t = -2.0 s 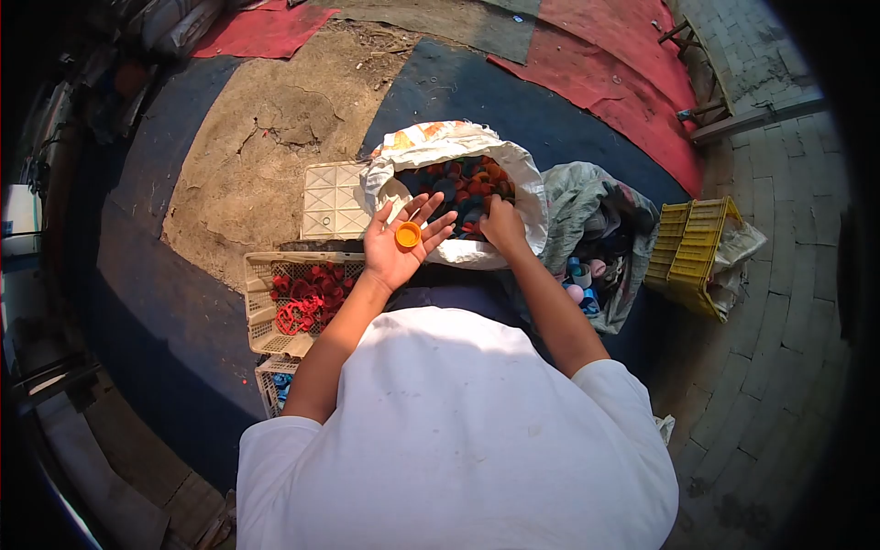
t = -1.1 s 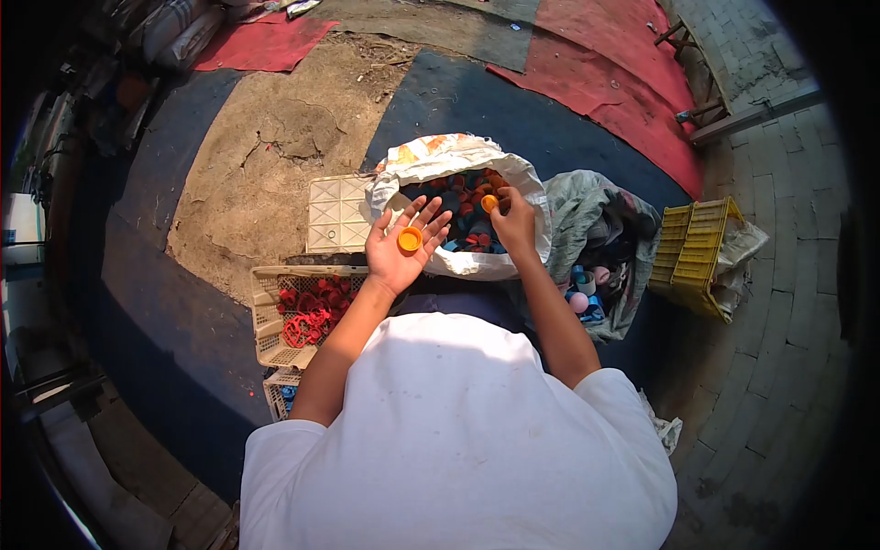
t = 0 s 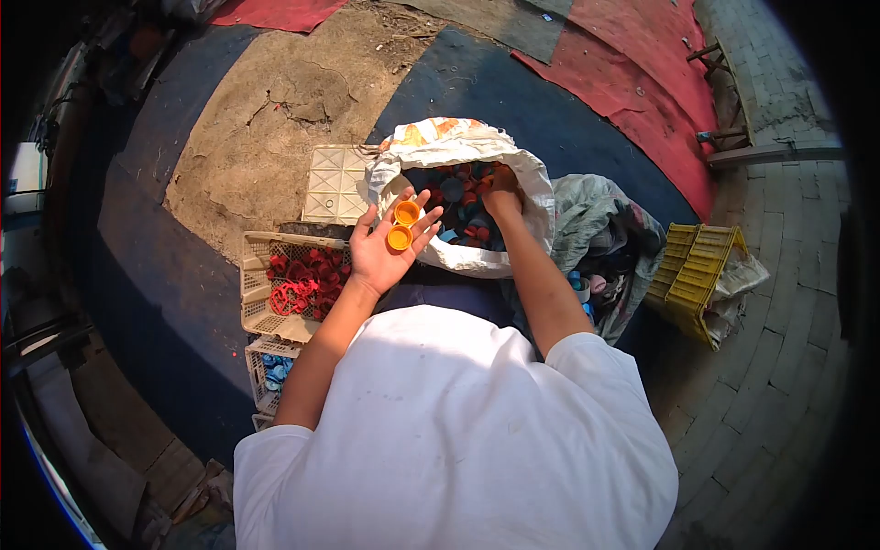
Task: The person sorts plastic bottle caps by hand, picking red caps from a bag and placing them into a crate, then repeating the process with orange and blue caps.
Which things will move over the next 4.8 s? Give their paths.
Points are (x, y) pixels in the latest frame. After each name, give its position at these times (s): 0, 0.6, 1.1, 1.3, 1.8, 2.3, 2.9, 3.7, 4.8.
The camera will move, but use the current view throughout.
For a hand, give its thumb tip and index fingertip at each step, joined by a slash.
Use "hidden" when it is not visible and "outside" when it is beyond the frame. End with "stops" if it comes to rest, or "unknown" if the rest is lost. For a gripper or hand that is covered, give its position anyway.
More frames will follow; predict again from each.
left hand: (374, 204)/(411, 189) (362, 208)/(400, 192) (363, 203)/(403, 187) (367, 200)/(407, 186) (377, 196)/(416, 182) (368, 202)/(405, 187) (355, 213)/(391, 194) (355, 210)/(389, 193) (382, 205)/(408, 193)
right hand: (489, 185)/(493, 172) (481, 175)/(491, 170) (481, 188)/(495, 186) (480, 191)/(486, 185) (435, 224)/(426, 218) (478, 185)/(473, 183) (478, 177)/(487, 174) (479, 177)/(483, 177) (428, 228)/(424, 218)

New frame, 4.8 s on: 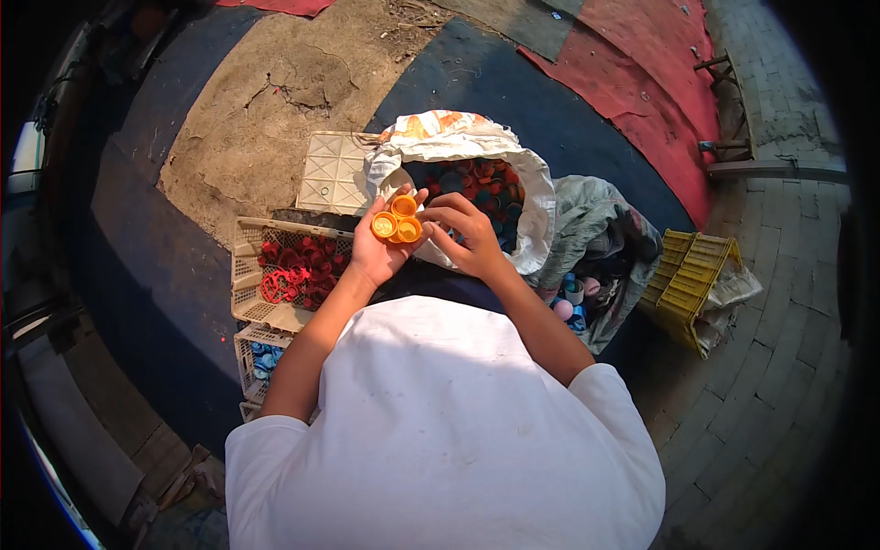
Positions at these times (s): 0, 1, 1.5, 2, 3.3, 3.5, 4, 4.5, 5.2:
orange bottle caps: (397, 221) (382, 227) (391, 213) (405, 217) (366, 225) (370, 226) (381, 212) (396, 204) (322, 220)
left hand: (380, 199)/(408, 188) (364, 204)/(391, 189) (373, 192)/(398, 173) (388, 194)/(416, 180) (345, 206)/(367, 185) (350, 206)/(372, 184) (361, 192)/(386, 171) (371, 185)/(399, 164) (283, 228)/(298, 191)
right hand: (428, 226)/(424, 215) (482, 179)/(488, 167) (460, 192)/(471, 183) (422, 233)/(425, 215) (479, 164)/(486, 167) (480, 177)/(485, 176) (431, 199)/(439, 178) (428, 177)/(414, 154) (341, 184)/(327, 166)

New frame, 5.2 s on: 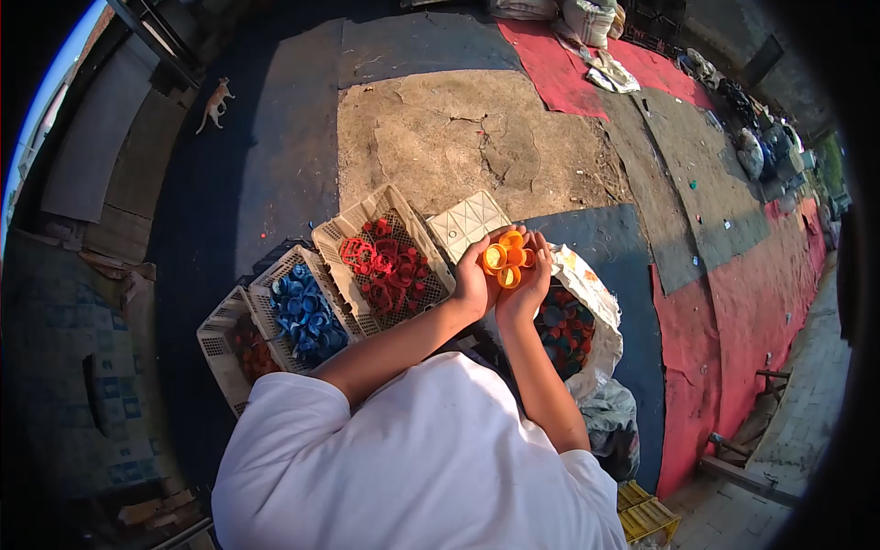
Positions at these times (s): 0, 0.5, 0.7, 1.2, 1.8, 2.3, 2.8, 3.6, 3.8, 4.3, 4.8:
orange bottle caps: (507, 258) (426, 295) (394, 295) (302, 325) (265, 363) (265, 357) (273, 364) (275, 356) (276, 351) (265, 349) (265, 349)
left hand: (485, 237)/(513, 229) (378, 296)/(404, 279) (332, 307)/(351, 285) (218, 356)/(225, 334) (194, 391)/(194, 371) (189, 387)/(193, 371) (197, 384)/(203, 372) (201, 382)/(212, 372) (202, 382)/(214, 371) (205, 379)/(216, 371) (223, 378)/(236, 375)
right hand: (542, 253)/(537, 234) (439, 285)/(429, 268) (389, 295)/(380, 275) (251, 335)/(249, 322) (208, 364)/(204, 361) (210, 365)/(210, 360) (216, 371)/(220, 364) (228, 367)/(230, 365) (229, 367)/(237, 362) (227, 369)/(236, 361) (245, 378)/(248, 374)

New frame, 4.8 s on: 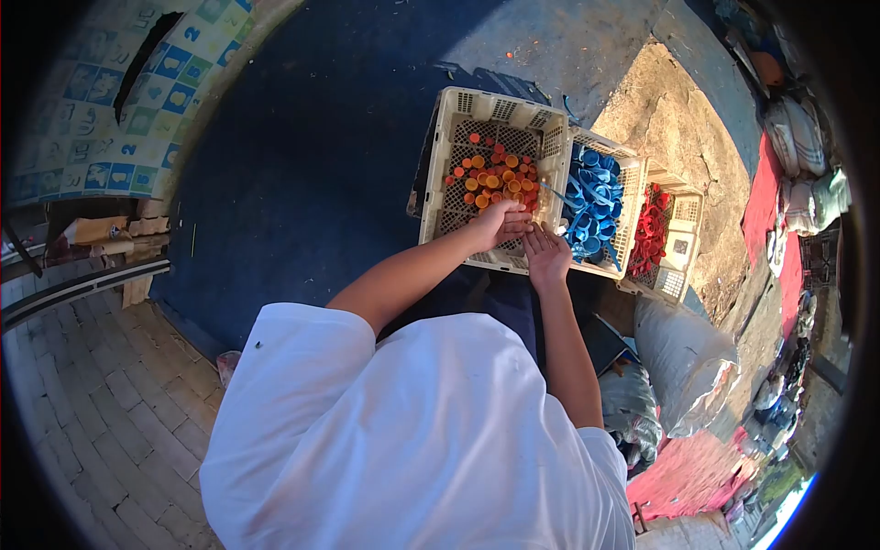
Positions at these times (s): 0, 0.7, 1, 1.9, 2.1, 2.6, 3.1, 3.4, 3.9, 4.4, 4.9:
left hand: (515, 200)/(525, 209) (626, 319)/(623, 329) (641, 354)/(635, 363) (712, 397)/(703, 407) (727, 395)/(718, 405) (728, 389)/(720, 391) (728, 390)/(714, 386) (726, 384)/(715, 386) (726, 383)/(718, 390) (727, 387)/(720, 393) (719, 395)/(711, 399)
right hand: (554, 233)/(541, 221) (627, 357)/(623, 343) (635, 389)/(633, 377) (689, 436)/(688, 429) (688, 440)/(688, 435) (696, 420)/(695, 415) (689, 389)/(692, 389) (688, 387)/(696, 386) (689, 386)/(694, 383) (693, 392)/(694, 390) (708, 414)/(705, 410)

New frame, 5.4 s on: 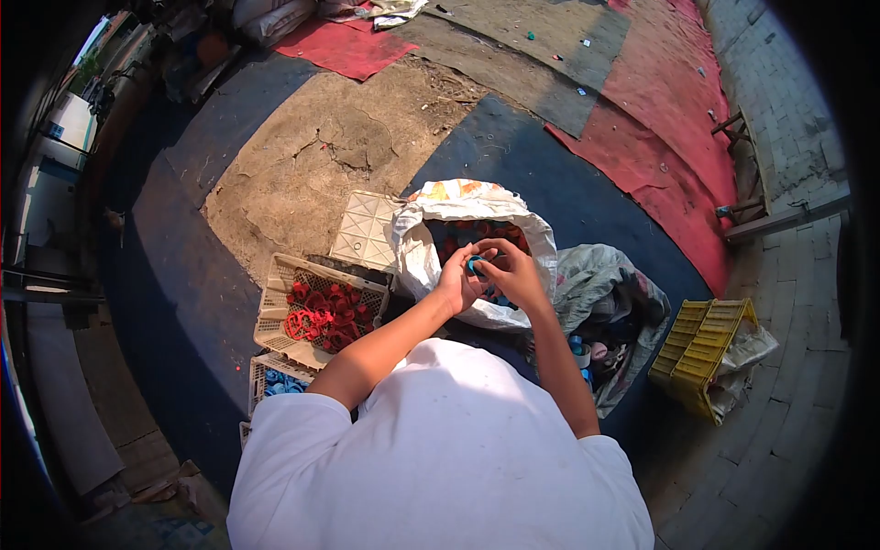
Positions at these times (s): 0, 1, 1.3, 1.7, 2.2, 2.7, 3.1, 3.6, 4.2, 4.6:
teal-blue bottle caps: (474, 265) (437, 259) (428, 263) (426, 261) (432, 267) (412, 274) (400, 291) (403, 288) (420, 273) (420, 281)
left hand: (466, 245)/(486, 244) (426, 234)/(448, 227) (417, 239)/(438, 232) (413, 237)/(435, 231) (421, 242)/(442, 235) (400, 253)/(420, 241) (385, 270)/(403, 256) (389, 268)/(405, 255) (404, 254)/(420, 238) (404, 261)/(418, 248)
right hand: (478, 265)/(479, 243) (494, 258)/(492, 249) (495, 258)/(498, 248) (480, 247)/(484, 232) (442, 286)/(437, 270) (490, 236)/(492, 223) (481, 222)/(486, 214) (490, 226)/(495, 220) (446, 284)/(443, 271) (437, 277)/(429, 256)

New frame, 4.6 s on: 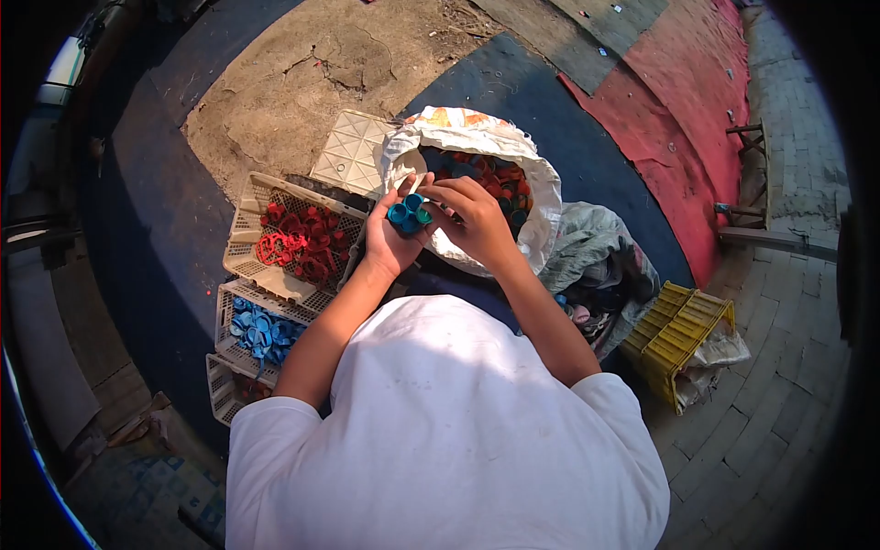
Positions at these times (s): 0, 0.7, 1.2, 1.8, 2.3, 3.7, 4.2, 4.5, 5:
teal-blue bottle caps: (408, 214) (399, 218) (394, 219) (397, 223) (440, 192) (333, 330) (258, 379) (245, 378) (226, 363)
left hand: (393, 191)/(411, 177) (384, 196)/(404, 186) (380, 199)/(399, 187) (384, 198)/(401, 189) (404, 159)/(436, 142) (293, 332)/(307, 311) (234, 387)/(235, 379) (226, 388)/(227, 376) (214, 376)/(216, 364)
right hand: (431, 214)/(425, 188) (441, 215)/(443, 210) (443, 203)/(451, 197) (409, 242)/(406, 219) (482, 160)/(454, 141) (333, 310)/(318, 295) (249, 361)/(244, 357) (237, 363)/(233, 365) (219, 351)/(223, 350)

